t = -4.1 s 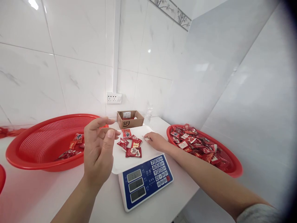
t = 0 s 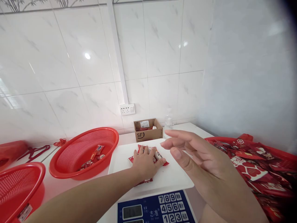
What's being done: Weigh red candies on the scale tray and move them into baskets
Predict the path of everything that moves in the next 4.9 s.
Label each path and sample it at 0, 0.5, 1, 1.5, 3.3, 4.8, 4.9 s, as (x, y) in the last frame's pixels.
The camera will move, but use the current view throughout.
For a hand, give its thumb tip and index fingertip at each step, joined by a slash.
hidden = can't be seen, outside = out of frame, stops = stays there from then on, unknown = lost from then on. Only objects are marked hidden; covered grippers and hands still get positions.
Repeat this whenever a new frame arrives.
red candy packet with black character: (141, 149) (155, 177) (157, 181) hidden (142, 180) (133, 179) (133, 179)
red candy packet with white print: hidden hidden hidden hidden (151, 162) (147, 167) (147, 167)
long white and red candy packet: (161, 158) (155, 161) (149, 164) (143, 168) hidden (123, 163) (123, 163)
left hand: (163, 159)/(157, 150) (158, 183)/(163, 167) (161, 169)/(158, 155) (155, 173)/(151, 153) (158, 171)/(160, 155) unknown
right hand: (172, 149)/(164, 133) (170, 151)/(162, 134) (163, 151)/(156, 136) (157, 150)/(151, 136) (150, 149)/(145, 136) (145, 150)/(143, 137) (145, 150)/(142, 137)

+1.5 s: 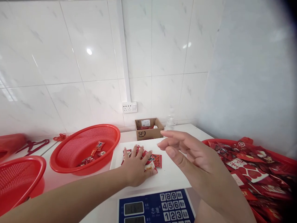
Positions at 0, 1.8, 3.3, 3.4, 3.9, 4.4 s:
red plastic colander basket: (86, 149) (86, 149) hidden hidden outside outside
red candy packet with black character: hidden (146, 177) (139, 176) stops
red candy packet with white print: hidden (157, 160) (153, 165) stops
long white and red candy packet: (150, 165) hidden (128, 159) stops
left hand: (159, 172)/(153, 151) (161, 169)/(163, 154) unknown
right hand: (167, 148)/(160, 134) (160, 146)/(154, 134) (154, 148)/(150, 135) (153, 148)/(149, 135) (149, 149)/(146, 138) (149, 147)/(145, 137)

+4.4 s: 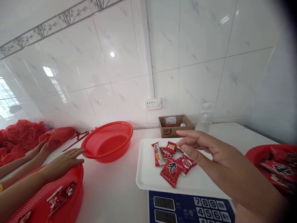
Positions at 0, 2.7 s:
red plastic colander basket: (49, 198) (67, 176)
left hand: (76, 160)/(84, 165) (138, 136)/(136, 135)
right hand: (183, 144)/(176, 133) (190, 148)/(179, 133)

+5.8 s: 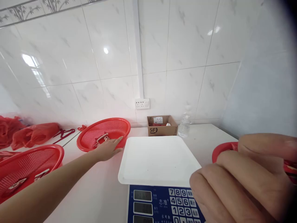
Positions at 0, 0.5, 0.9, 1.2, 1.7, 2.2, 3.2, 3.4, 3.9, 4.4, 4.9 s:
small orange-red candy packet: hidden hidden hidden hidden hidden hidden hidden (145, 141) (145, 141) (144, 147) (143, 155)
slim dark red candy packet: hidden hidden hidden hidden hidden hidden (157, 153) (156, 151) (154, 148) (152, 148) (151, 149)

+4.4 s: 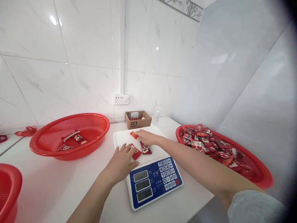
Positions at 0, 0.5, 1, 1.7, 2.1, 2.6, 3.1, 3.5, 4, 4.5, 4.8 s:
dark red candy packet with white label: (145, 148) (146, 148) (146, 149) (149, 150) stops
small orange-red candy packet: (136, 138) (138, 145) (137, 143) (137, 143) (137, 143) stops

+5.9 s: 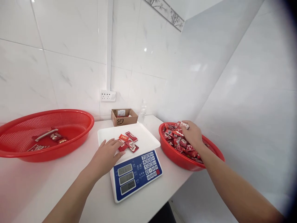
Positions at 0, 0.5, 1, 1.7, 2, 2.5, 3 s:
red and white patterned candy packet: (184, 126) (127, 146) (126, 150) (125, 150) (125, 150) (121, 154) (122, 148)
left hand: (124, 150)/(124, 145) (126, 154)/(124, 143) (128, 155)/(129, 145) (127, 155)/(129, 150) (127, 154)/(127, 144) (119, 146)/(124, 146) (124, 150)/(125, 145)
right hand: (181, 125)/(180, 122) (130, 131)/(128, 126) (138, 138)/(133, 135) (136, 145)/(132, 141) (133, 147)/(126, 143) (121, 145)/(116, 140) (124, 149)/(121, 139)

